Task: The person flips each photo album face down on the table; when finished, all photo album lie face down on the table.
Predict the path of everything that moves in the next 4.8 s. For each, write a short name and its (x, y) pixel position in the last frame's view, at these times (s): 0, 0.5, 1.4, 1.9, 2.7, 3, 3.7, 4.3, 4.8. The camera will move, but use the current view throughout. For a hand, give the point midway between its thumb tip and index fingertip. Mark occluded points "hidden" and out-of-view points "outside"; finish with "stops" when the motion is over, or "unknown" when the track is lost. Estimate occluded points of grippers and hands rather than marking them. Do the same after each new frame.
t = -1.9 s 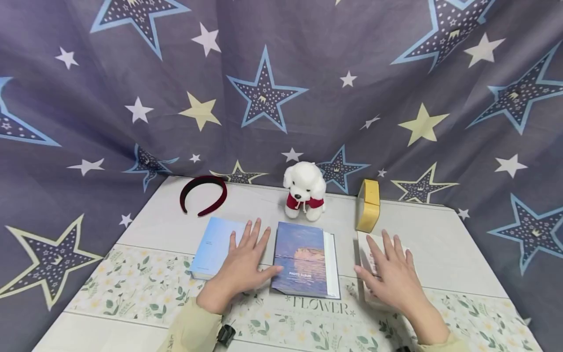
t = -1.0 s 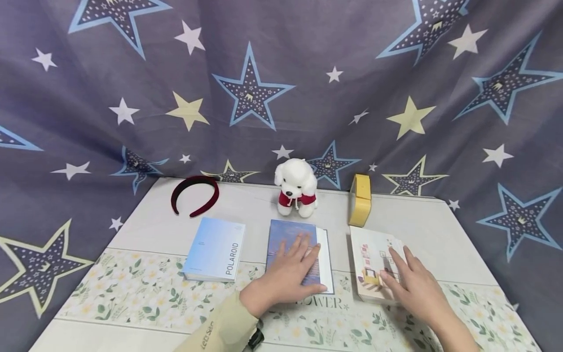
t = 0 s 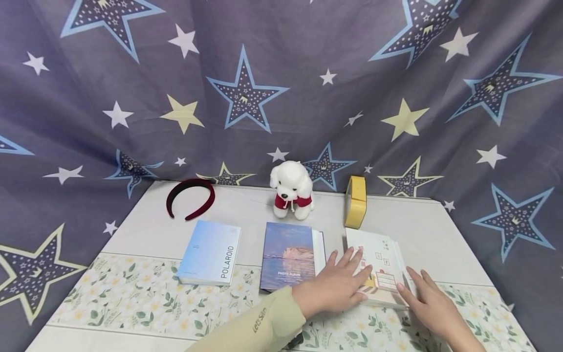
white illustrated photo album: (375, 266) (375, 266) (372, 266) (372, 265) (370, 261) (367, 259) (358, 255) (353, 254) (349, 253)
left hand: (364, 280) (361, 283) (355, 285) (353, 283) (356, 275) (357, 268) (359, 260) (352, 259) (351, 251)
right hand: (395, 274) (392, 273) (399, 263) (408, 262) (410, 254) (401, 252) (368, 257) (357, 259) (356, 261)

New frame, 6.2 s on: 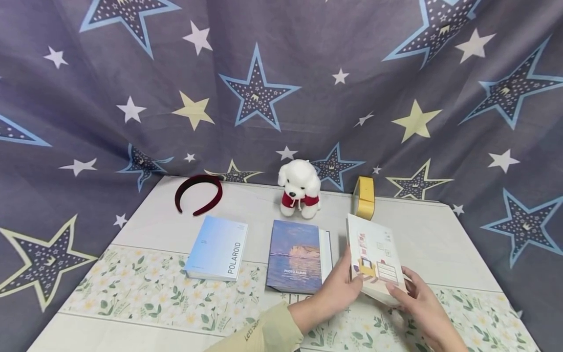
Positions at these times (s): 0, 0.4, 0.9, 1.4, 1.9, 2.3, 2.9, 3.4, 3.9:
white illustrated photo album: (375, 255) (384, 260) (390, 266) (385, 268) (384, 266) (382, 267) (379, 267) (376, 265) (373, 264)
left hand: (350, 257) (357, 265) (362, 271) (363, 274) (362, 276) (361, 279) (360, 280) stops
right hand: (386, 272) (397, 274) (401, 278) (398, 275) (398, 275) (397, 276) (395, 277) (394, 276) (385, 276)

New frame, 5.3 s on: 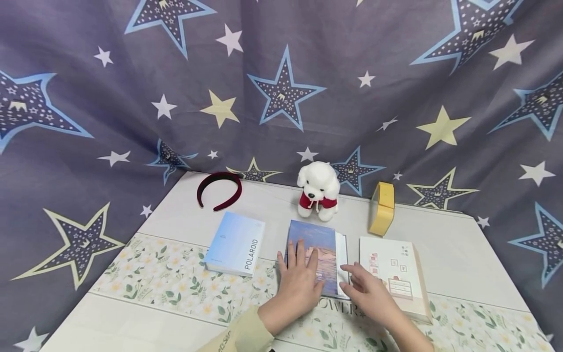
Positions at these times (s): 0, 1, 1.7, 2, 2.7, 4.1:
purple seascape photo album: (315, 258) (315, 258) (315, 258) (314, 256) (314, 253) (299, 243)
left hand: (315, 264) (309, 264) (308, 262) (309, 257) (312, 253) (301, 243)
right hand: (333, 273) (333, 265) (341, 263) (347, 259) (352, 251) (304, 260)

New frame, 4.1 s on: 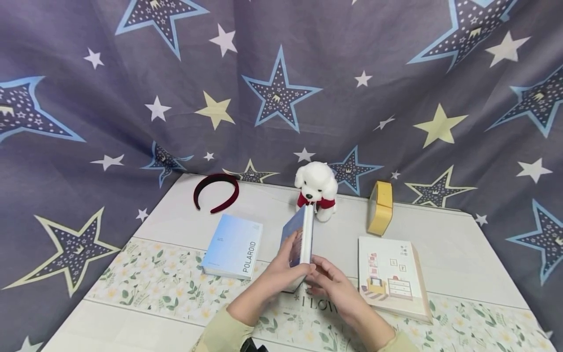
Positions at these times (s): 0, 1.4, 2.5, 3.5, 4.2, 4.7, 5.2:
purple seascape photo album: (297, 244) (287, 244) (300, 248) (302, 253) stops
left hand: (299, 244) (267, 240) (274, 251) (274, 256) (274, 256) (274, 259) (258, 248)
right hand: (302, 262) (299, 267) (315, 267) (317, 270) (317, 271) (314, 265) (298, 264)

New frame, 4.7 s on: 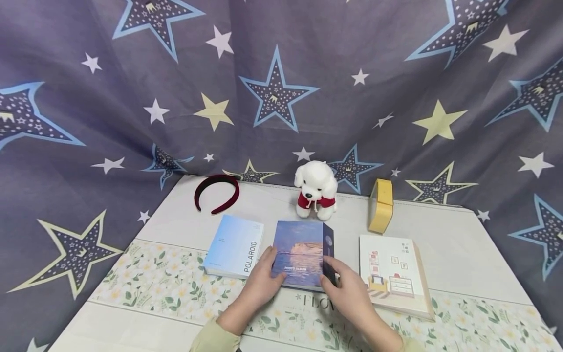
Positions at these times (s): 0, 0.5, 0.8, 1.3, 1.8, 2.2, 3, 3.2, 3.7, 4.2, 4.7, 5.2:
left hand: (275, 258) (258, 248) (244, 242) (224, 238) (218, 240) (220, 242) (221, 245) (220, 244) (221, 242) (219, 240) (217, 238) (229, 240)
right hand: (314, 264) (298, 264) (291, 263) (277, 263) (258, 266) (250, 267) (239, 264) (242, 261) (249, 256) unknown

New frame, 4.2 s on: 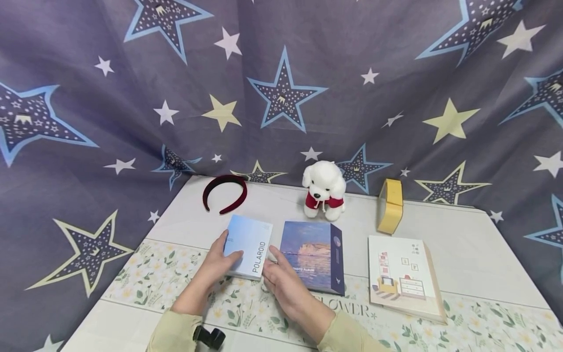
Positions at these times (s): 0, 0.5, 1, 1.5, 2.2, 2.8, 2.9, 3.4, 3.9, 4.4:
left hand: (228, 240) (226, 238) (237, 240) (250, 242) (249, 240) (241, 235) (237, 235) (222, 235) (220, 242) (222, 245)

